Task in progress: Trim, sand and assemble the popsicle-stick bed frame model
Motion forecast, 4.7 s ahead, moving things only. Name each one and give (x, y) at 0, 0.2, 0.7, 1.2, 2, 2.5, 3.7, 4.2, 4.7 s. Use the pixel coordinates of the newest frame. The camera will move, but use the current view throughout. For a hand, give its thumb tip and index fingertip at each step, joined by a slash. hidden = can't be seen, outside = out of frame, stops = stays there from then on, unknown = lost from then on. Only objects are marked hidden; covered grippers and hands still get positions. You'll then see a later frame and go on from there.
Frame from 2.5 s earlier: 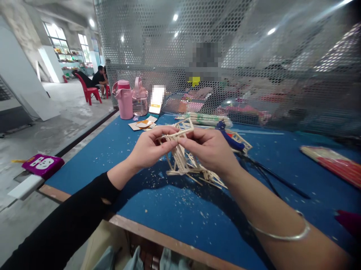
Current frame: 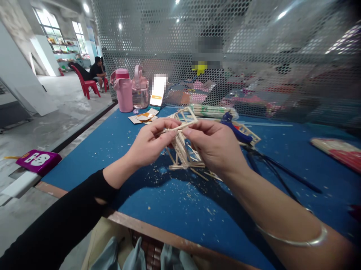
popsicle-stick bed frame model: (182, 140) (182, 140) (182, 139) (182, 139) (179, 132) (175, 130) (175, 135) (166, 129) (163, 140)
left hand: (179, 132)/(179, 133) (178, 134)/(179, 134) (179, 134)/(179, 133) (185, 134)/(178, 136) (177, 125)/(172, 129) (171, 120)/(171, 125) (176, 128)/(175, 134) (163, 139)/(165, 140) (153, 148)/(152, 149)
right hand: (180, 129)/(181, 133) (180, 130)/(181, 132) (180, 131)/(181, 133) (178, 133)/(178, 134) (195, 127)/(195, 122) (193, 110)/(195, 105) (177, 123)/(176, 122) (162, 135)/(163, 133) (165, 129)/(166, 133)

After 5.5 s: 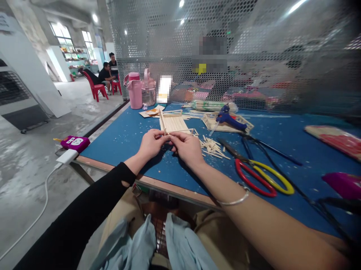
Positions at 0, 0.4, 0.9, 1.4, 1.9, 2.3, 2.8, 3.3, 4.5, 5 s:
left hand: (167, 136)/(169, 136) (166, 138)/(169, 136) (166, 137)/(169, 136) (168, 137)/(170, 139) (169, 136)/(170, 139) (168, 136)/(169, 139) (169, 137)/(171, 139) (169, 137)/(173, 138) (169, 137)/(171, 138) (160, 131)/(161, 133)
right hand: (169, 135)/(166, 134) (171, 136)/(166, 135) (171, 135)/(166, 137) (170, 135)/(167, 136) (188, 126)/(188, 126) (177, 135)/(177, 130) (187, 123)/(183, 119) (167, 132)/(168, 132) (170, 134)/(165, 121) (176, 121)/(175, 114)

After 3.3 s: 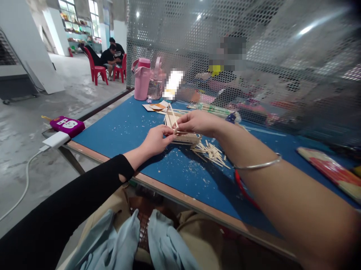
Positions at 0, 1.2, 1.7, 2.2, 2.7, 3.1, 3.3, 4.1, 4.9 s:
popsicle-stick bed frame model: (180, 130) (180, 129) (177, 124) (173, 121) stops
red and yellow handled scissors: (240, 181) (240, 181) (240, 181) (240, 181) (240, 181) (240, 181) (240, 181) (248, 177) (251, 157)
short wooden stick piece: hidden hidden hidden hidden (166, 135) (167, 136) (178, 140) hidden (208, 132)
left hand: (175, 136)/(178, 137) (174, 135)/(176, 137) (165, 128)/(166, 130) (165, 128)/(165, 132) (163, 129)/(164, 127) (151, 123)/(152, 117) (164, 136)/(165, 132) (201, 138)/(196, 146) (217, 130)/(203, 143)
right hand: (173, 131)/(175, 130) (177, 132)/(173, 117) (187, 120)/(187, 112) (168, 130)/(165, 127) (165, 135)/(163, 137) (165, 140)/(167, 138) (176, 138)/(178, 141) (246, 180)/(246, 173) (234, 159)/(235, 150)

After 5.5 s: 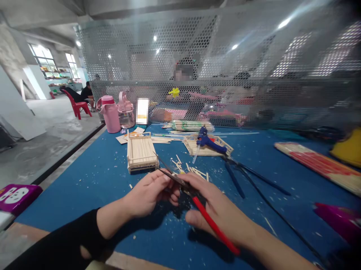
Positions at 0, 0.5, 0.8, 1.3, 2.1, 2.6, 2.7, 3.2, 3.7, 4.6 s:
red and yellow handled scissors: (195, 200) (196, 203) (197, 203) (200, 201) (199, 204) (198, 204) (197, 203) (198, 207) (201, 201) (205, 189)
short wooden stick piece: hidden hidden hidden hidden hidden hidden hidden hidden (177, 181) (174, 170)
left hand: (174, 174)/(173, 187) (176, 178)/(177, 191) (177, 177)/(178, 191) (182, 180)/(178, 186) (175, 180)/(182, 185) (173, 180)/(178, 182) (172, 181)/(178, 182) (172, 185)/(181, 188) (178, 183)/(181, 187) (174, 168)/(168, 170)
right hand: (181, 216)/(172, 184) (186, 201)/(175, 194) (189, 201)/(176, 192) (189, 200)/(178, 190) (188, 199)/(180, 192) (186, 198)/(178, 189) (187, 198)/(178, 187) (193, 202)/(181, 193) (193, 202)/(182, 196) (187, 186)/(184, 176)

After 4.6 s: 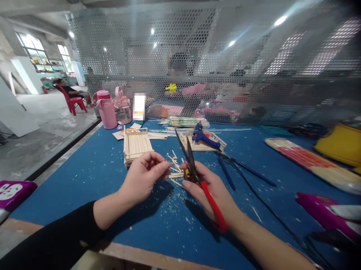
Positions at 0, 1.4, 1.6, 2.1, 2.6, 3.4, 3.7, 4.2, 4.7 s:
red and yellow handled scissors: (200, 181) (192, 195) (193, 196) (200, 176) (205, 180) (190, 190) (191, 194) stops
short wooden stick piece: (170, 164) hidden hidden (178, 176) (179, 178) hidden hidden hidden (172, 172)
left hand: (170, 162)/(164, 164) (173, 177)/(170, 176) (173, 176)/(170, 175) (182, 180)/(176, 175) (182, 181)/(179, 181) (177, 166)/(178, 174) (177, 170)/(179, 177) (175, 172)/(182, 179) (174, 173)/(180, 181)
right hand: (183, 179)/(180, 170) (177, 191)/(174, 179) (181, 189)/(176, 184) (182, 173)/(184, 166) (182, 178)/(184, 167) (172, 194)/(173, 174) (171, 198)/(172, 176) (175, 212)/(170, 177) (174, 215)/(170, 177)

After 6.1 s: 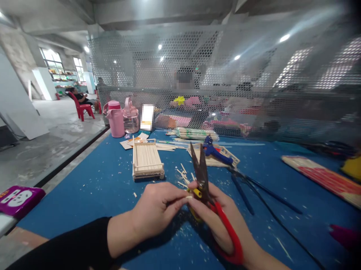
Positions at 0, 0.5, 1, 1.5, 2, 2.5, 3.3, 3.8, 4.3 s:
red and yellow handled scissors: (208, 201) (204, 193) (197, 205) (197, 207) (197, 209) (197, 209) (207, 193) (207, 199) (212, 197)
short wooden stick piece: (189, 197) (184, 192) hidden hidden hidden hidden (184, 191) (185, 195) (187, 201)
left hand: (188, 200)/(194, 200) (186, 197)/(191, 198) (181, 178)/(180, 180) (181, 183)/(183, 187) (185, 185)/(185, 189) (180, 181)/(181, 187) (189, 195)/(188, 193) (185, 198)/(184, 204) (190, 197)/(187, 209)
right hand: (188, 195)/(188, 189) (184, 186)/(185, 178) (179, 207)/(182, 184) (178, 212)/(180, 187) (176, 212)/(178, 188) (179, 203)/(179, 193) (186, 191)/(188, 179) (185, 192)/(187, 182) (190, 192)/(191, 179)

